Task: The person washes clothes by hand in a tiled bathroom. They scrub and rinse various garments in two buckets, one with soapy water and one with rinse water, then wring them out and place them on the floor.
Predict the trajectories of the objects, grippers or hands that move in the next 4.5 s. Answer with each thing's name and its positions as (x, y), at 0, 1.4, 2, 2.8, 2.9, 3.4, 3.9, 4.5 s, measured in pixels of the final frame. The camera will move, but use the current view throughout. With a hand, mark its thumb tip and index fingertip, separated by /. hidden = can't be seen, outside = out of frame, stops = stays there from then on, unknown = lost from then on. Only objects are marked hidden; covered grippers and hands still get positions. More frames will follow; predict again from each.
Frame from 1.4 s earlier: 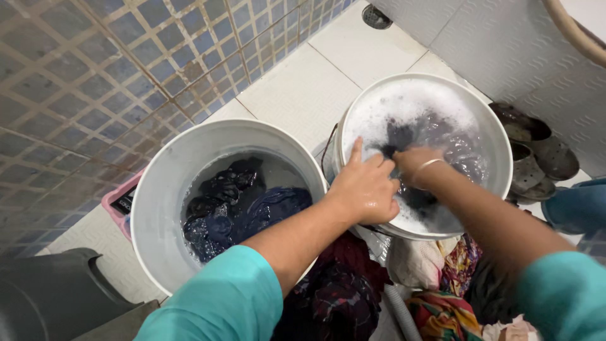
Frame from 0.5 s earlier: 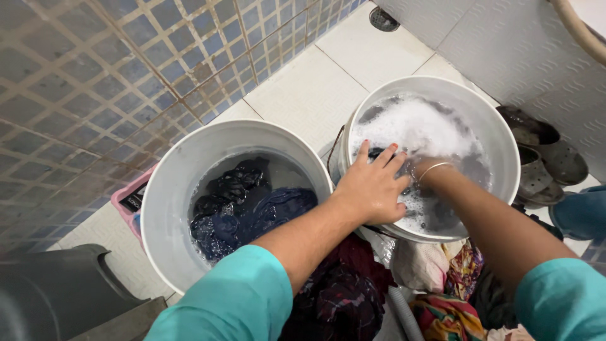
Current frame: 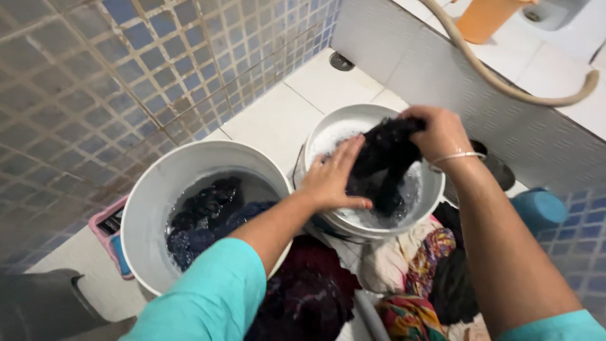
dark green garment: (386, 158) (445, 177) (459, 155) (428, 129) (422, 129) (457, 143) (431, 156) (426, 214)
left hand: (371, 209)/(360, 136) (454, 136)/(480, 102) (418, 169)/(417, 148) (415, 75)/(418, 69) (400, 68)/(407, 68) (459, 185)/(445, 80) (456, 200)/(415, 117) (437, 212)/(446, 186)
right hand: (416, 137)/(405, 119) (427, 185)/(458, 130) (481, 145)/(505, 111) (399, 184)/(405, 155) (420, 167)/(433, 143) (461, 138)/(482, 110) (430, 155)/(442, 118) (439, 176)/(426, 154)

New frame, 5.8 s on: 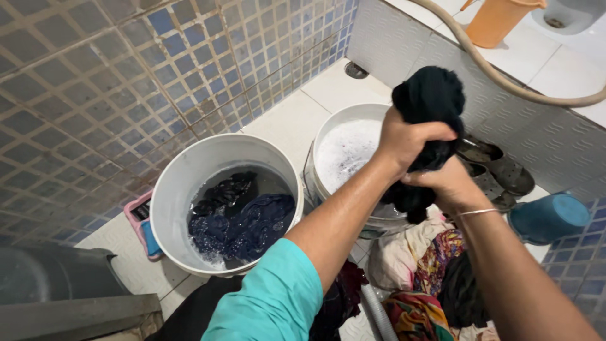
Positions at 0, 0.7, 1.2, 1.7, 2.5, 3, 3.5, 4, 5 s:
dark green garment: (429, 118) (476, 101) (467, 121) (460, 131) (421, 163) (299, 257) (310, 275) (267, 272) (267, 272)
left hand: (451, 133)/(445, 113) (448, 170)/(451, 154) (419, 127)/(423, 95) (416, 139)/(413, 123) (370, 143)/(370, 127) (268, 235)/(259, 210) (264, 297)/(262, 284) (331, 248)/(333, 238) (378, 207)/(354, 219)
right hand: (407, 180)/(406, 148) (442, 136)/(452, 109) (426, 149)/(402, 139) (437, 141)/(420, 139) (409, 184)/(404, 158) (337, 302)/(344, 301) (331, 257)/(345, 255) (382, 255)/(376, 244) (443, 253)/(433, 212)

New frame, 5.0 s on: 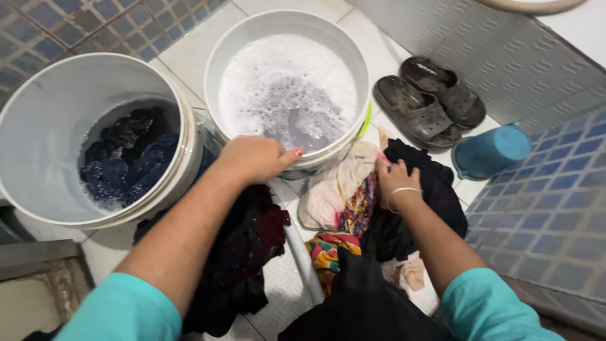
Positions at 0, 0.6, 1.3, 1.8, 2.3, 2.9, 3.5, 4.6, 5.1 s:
maroon multicolored patterned cloth: (360, 207) (363, 196) (315, 54) (287, 74) (271, 85) (268, 113) (273, 106) (274, 114) (289, 121)
left hand: (299, 155)/(277, 168) (301, 153)/(277, 169) (302, 162)/(276, 174) (302, 159)/(280, 173) (303, 158)/(280, 172) (304, 159)/(282, 170) (307, 160)/(285, 171) (307, 162)/(285, 174) (309, 161)/(290, 159)
right hand: (384, 202)/(379, 159) (399, 190)/(406, 183) (376, 48)/(402, 37) (310, 128)/(293, 107) (304, 73)/(300, 64) (312, 113)/(297, 96) (297, 103)/(303, 95) (310, 104)/(295, 86) (308, 120)/(296, 112)

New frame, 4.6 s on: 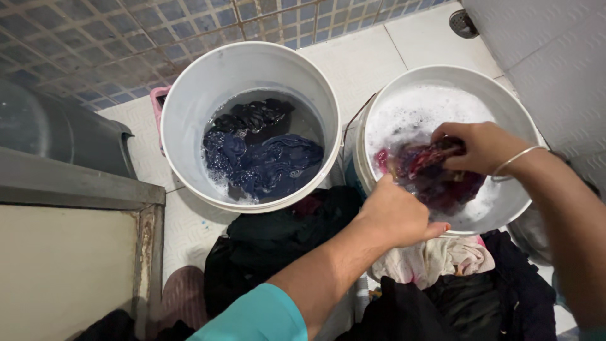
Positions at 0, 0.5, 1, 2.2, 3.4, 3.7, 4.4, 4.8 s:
maroon multicolored patterned cloth: (434, 173) (424, 175) (535, 135) (505, 149) (515, 133) (477, 139) (494, 154) (435, 153)
left hand: (445, 233)/(405, 229) (447, 233)/(416, 216) (487, 203)/(466, 103) (480, 164)/(480, 91) (480, 68)/(497, 76) (456, 82)/(452, 96) (491, 121)/(474, 124) (462, 114)/(436, 123)
right hand: (447, 167)/(436, 142) (425, 174)/(414, 161) (590, 99)/outside (597, 120)/(559, 100) (482, 151)/(445, 138) (592, 126)/(482, 94) (540, 123)/(511, 128) (479, 123)/(468, 123)

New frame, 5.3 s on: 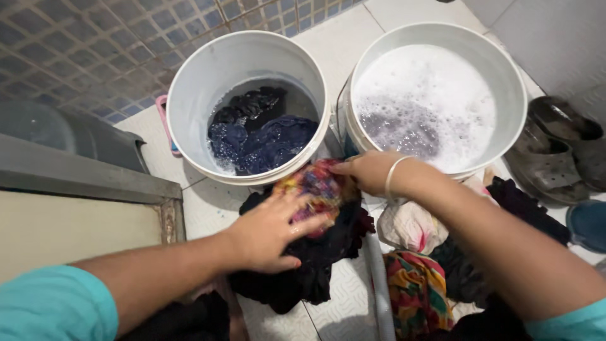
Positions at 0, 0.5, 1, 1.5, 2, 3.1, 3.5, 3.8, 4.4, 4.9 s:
navy-black garment: (526, 210) (526, 210) (526, 210) (557, 210) outside (514, 105) (445, 76) (448, 81) (427, 105) (421, 140)
left hand: (296, 265)/(325, 218) (372, 187)/(358, 172) (414, 180)/(427, 144) (402, 189)/(425, 145) (444, 94)/(428, 38) (399, 134)/(394, 117) (402, 137)/(397, 119) (402, 134)/(395, 120) (400, 134)/(395, 120) (402, 134)/(400, 115)
right hand: (351, 190)/(334, 178) (454, 152)/(450, 142) (505, 240)/(567, 218) (548, 236)/(572, 232) outside (423, 135)/(425, 123) (463, 83)/(460, 63) (475, 108)/(470, 96) (423, 114)/(425, 92) (416, 136)/(417, 122)

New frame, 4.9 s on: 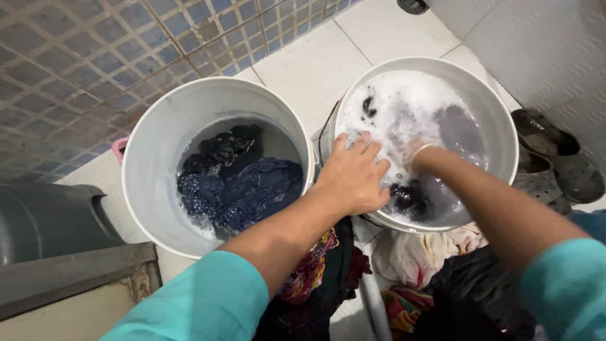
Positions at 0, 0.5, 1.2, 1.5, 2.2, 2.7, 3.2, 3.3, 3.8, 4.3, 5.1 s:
navy-black garment: (405, 194) (402, 166) (399, 152) (418, 181) (413, 174) (421, 145) (479, 147) (479, 139) (547, 168) (441, 136) (398, 124)
left hand: (385, 192)/(381, 167) (383, 194)/(382, 162) (384, 192)/(383, 160) (385, 192)/(385, 158) (382, 189)/(376, 165) (416, 187)/(399, 114) (499, 153)/(478, 90) (484, 122)/(473, 91) (527, 154)/(558, 65) (446, 143)/(443, 89) (410, 130)/(404, 102)
right hand: (396, 171)/(396, 154) (402, 165)/(377, 129) (414, 168)/(396, 123) (395, 163)/(383, 129) (407, 156)/(407, 155) (455, 113)/(452, 96) (531, 143)/(538, 109) (523, 175)/(569, 101) (459, 174)/(534, 94) (474, 142)/(557, 77) (479, 107)/(442, 114)

